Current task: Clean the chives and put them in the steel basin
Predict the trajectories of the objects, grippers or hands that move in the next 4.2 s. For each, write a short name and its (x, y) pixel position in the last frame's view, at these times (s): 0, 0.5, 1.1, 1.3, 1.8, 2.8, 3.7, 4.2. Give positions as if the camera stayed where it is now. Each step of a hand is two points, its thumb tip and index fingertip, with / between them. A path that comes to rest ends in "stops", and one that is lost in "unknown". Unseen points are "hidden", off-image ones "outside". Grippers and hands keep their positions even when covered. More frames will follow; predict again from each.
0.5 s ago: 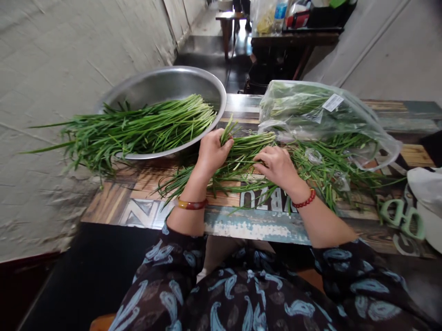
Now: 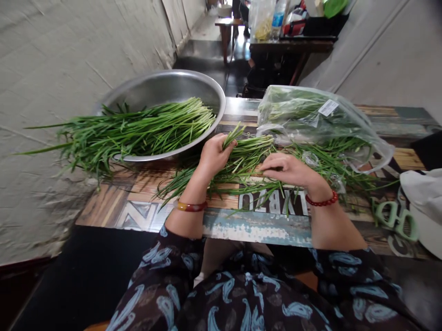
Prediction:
small bunch of green chives: (217, 154) (212, 165) (218, 153) (223, 161) (222, 165) (222, 163) stops
left hand: (235, 143)/(233, 151) (236, 163)/(230, 166) (238, 154)/(235, 156) (248, 160)/(244, 162) (247, 156)/(246, 159) (256, 157)/(248, 164) (246, 151)/(242, 159) (253, 155)/(244, 164)
right hand: (262, 169)/(257, 171) (259, 160)/(254, 161) (255, 163)/(252, 166) (262, 152)/(261, 159) (255, 166)/(254, 169) (260, 155)/(260, 143) (285, 151)/(275, 149) (262, 155)/(261, 158)

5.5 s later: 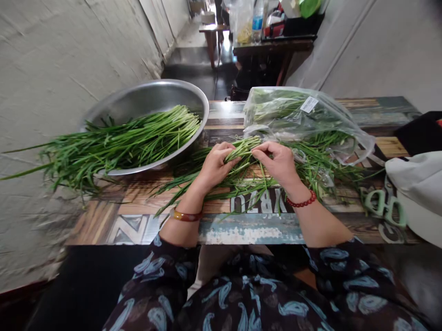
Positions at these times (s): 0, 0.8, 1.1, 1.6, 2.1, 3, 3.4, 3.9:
small bunch of green chives: (211, 167) (207, 159) (205, 160) (213, 163) stops
left hand: (240, 157)/(237, 164) (226, 141)/(227, 148) (216, 135)/(217, 144) (238, 151)/(236, 156) (245, 160)/(239, 162) (240, 157)/(235, 163) (241, 157)/(235, 165) (242, 156)/(242, 160)
right hand: (255, 150)/(253, 153) (245, 161)/(238, 157) (262, 147)/(258, 147) (263, 143)/(260, 143) (253, 152)/(255, 134) (273, 146)/(269, 140) (257, 152)/(253, 145) (254, 151)/(252, 156)

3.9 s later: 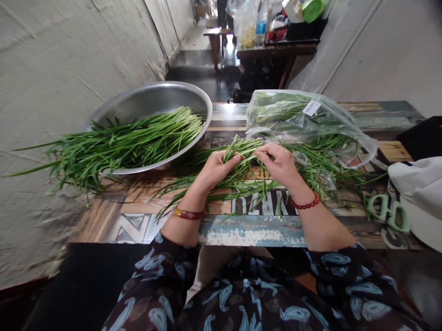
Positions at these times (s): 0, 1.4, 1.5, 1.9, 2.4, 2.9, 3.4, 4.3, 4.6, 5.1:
left hand: (244, 157)/(244, 162) (239, 164)/(228, 170) (240, 165)/(229, 171) (241, 166)/(231, 171) (244, 166)/(235, 171) (243, 166)/(231, 172) (245, 166)/(235, 173) (244, 166)/(232, 172) (245, 167)/(235, 173) (236, 152)/(232, 160)
right hand: (256, 153)/(254, 158) (262, 152)/(257, 154) (258, 155)/(255, 156) (259, 159)/(255, 165) (261, 156)/(258, 159) (264, 155)/(257, 155) (267, 155)/(262, 158) (256, 161)/(254, 164) (270, 154)/(265, 159) (253, 165)/(249, 166)

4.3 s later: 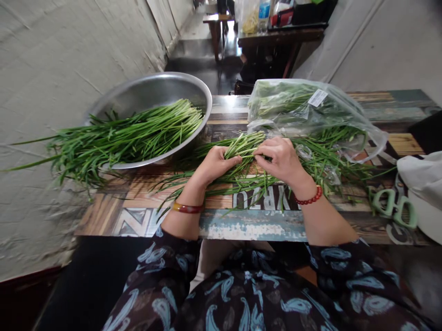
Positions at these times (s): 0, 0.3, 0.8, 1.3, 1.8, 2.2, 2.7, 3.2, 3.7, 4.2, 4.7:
small bunch of green chives: (214, 162) (215, 163) (214, 158) (206, 157) (200, 153) (209, 154) (218, 158) stops
left hand: (245, 160)/(233, 166) (246, 161)/(236, 167) (236, 146)/(233, 154) (227, 134)/(224, 144) (214, 127)/(217, 137) (227, 141)/(221, 152) (236, 152)/(231, 156) (245, 156)/(240, 160) stops
right hand: (258, 155)/(255, 159) (273, 148)/(267, 153) (254, 159)/(250, 160) (232, 191)/(224, 193) (239, 171)/(235, 175) (271, 142)/(264, 141) (262, 151)/(257, 150) (258, 151)/(256, 154) (266, 137)/(262, 145) (255, 147)/(255, 150) (275, 131)/(271, 141)

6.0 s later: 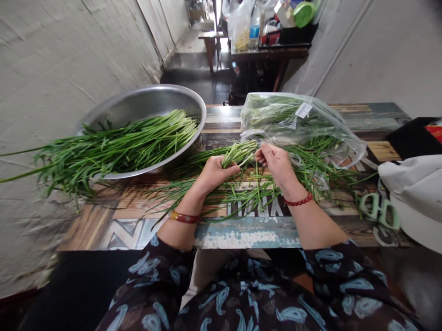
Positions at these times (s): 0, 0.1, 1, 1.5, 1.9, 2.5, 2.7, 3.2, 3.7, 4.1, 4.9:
small bunch of green chives: (214, 170) (215, 170) (214, 165) (205, 163) stops
left hand: (240, 169)/(236, 170) (240, 169)/(236, 171) (234, 159)/(232, 163) (224, 149)/(217, 152) (224, 149)/(219, 154) stops
right hand: (259, 144)/(256, 155) (248, 154)/(249, 157) (261, 145)/(256, 146) (254, 166)/(245, 166) (265, 152)/(256, 151) (261, 163)/(253, 167) (263, 173)/(256, 176) (263, 167)/(258, 171) (250, 169)/(241, 171) (257, 158)/(245, 147) (256, 152)/(254, 154)

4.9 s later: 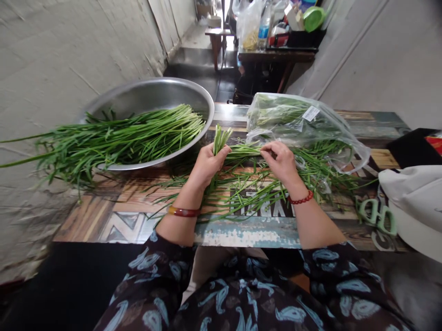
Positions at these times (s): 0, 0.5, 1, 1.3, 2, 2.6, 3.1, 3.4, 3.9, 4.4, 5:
left hand: (233, 148)/(228, 153) (240, 155)/(239, 154) (242, 163)/(234, 169) (241, 161)/(236, 166) (239, 158)/(236, 165) (236, 157)/(230, 165) (230, 150)/(228, 158) (231, 150)/(231, 153) (239, 158)/(236, 165) (240, 161)/(234, 169) (235, 155)/(229, 164)
right hand: (261, 152)/(259, 154) (258, 156)/(255, 158) (265, 146)/(264, 149) (266, 147)/(266, 161) (250, 163)/(247, 164) (277, 142)/(272, 150) (261, 153)/(259, 152) (263, 150)/(260, 153) (258, 152)/(257, 163) (251, 159)/(251, 160) (275, 143)/(269, 148)

